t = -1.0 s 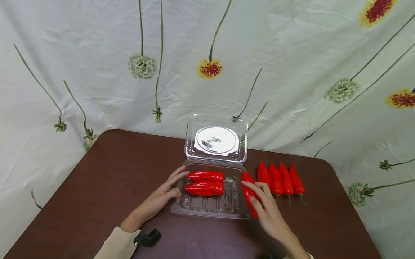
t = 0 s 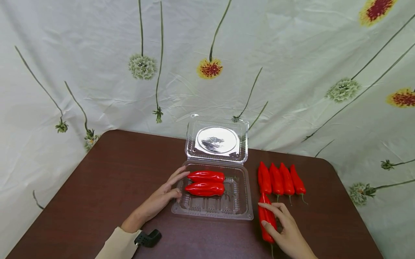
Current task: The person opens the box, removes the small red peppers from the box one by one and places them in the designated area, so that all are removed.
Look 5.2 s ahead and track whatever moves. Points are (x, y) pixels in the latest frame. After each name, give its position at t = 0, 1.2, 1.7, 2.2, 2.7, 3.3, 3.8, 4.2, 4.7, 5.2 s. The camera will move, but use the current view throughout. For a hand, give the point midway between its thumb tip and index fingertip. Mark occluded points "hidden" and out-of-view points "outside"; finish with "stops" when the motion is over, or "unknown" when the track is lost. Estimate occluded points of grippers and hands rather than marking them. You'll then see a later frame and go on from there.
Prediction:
small red pepper: (267, 218) (270, 225) stops
right hand: (252, 212) (253, 218) (253, 218) (256, 215) (256, 208) (245, 198) (227, 189) (213, 185) (200, 185) (201, 188)

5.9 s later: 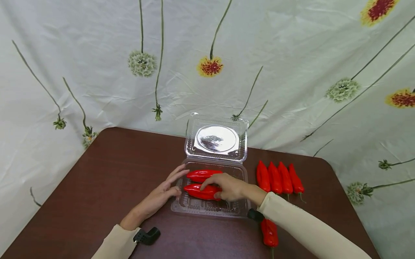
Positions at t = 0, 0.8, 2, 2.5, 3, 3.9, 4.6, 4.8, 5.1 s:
small red pepper: (203, 191) (204, 192) (205, 192) (207, 184) (218, 177) (233, 181) (248, 187) (253, 191) (262, 192)
right hand: (200, 193) (199, 194) (198, 192) (201, 185) (210, 177) (226, 182) (240, 187) (245, 190) (254, 190)

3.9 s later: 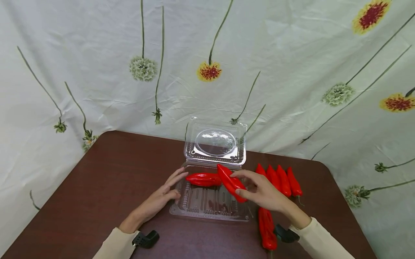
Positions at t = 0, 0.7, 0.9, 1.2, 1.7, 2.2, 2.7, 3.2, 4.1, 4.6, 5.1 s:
small red pepper: (232, 183) (247, 189) (252, 193) (261, 194) (274, 202) (280, 210) (284, 215) (286, 218) (283, 223) stops
right hand: (225, 185) (239, 190) (243, 192) (252, 193) (266, 198) (271, 204) (276, 208) (276, 209) (272, 214) (273, 216) (271, 217)

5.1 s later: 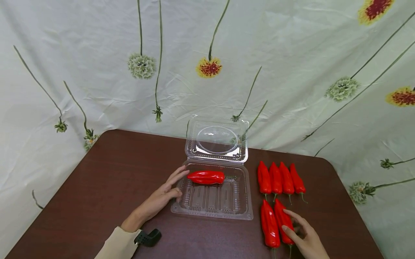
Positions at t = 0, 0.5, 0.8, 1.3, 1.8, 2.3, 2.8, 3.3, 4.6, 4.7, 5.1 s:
small red pepper: (283, 222) (282, 223) (281, 223) (280, 224) (281, 233) stops
right hand: (274, 215) (272, 215) (272, 216) (273, 215) (275, 210) (273, 202) (260, 193) (245, 188) (205, 176) (203, 176) (200, 180)

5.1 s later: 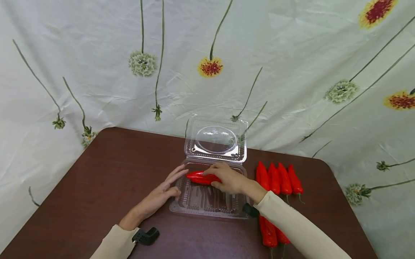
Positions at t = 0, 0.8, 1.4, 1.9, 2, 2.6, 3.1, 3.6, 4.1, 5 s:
small red pepper: (205, 178) (206, 182) (209, 179) (214, 175) (217, 174) (230, 176) (244, 178) (263, 185) (279, 199) (299, 224)
right hand: (199, 179) (201, 188) (202, 186) (207, 181) (210, 181) (223, 182) (238, 184) (258, 192) (273, 204) (289, 227)

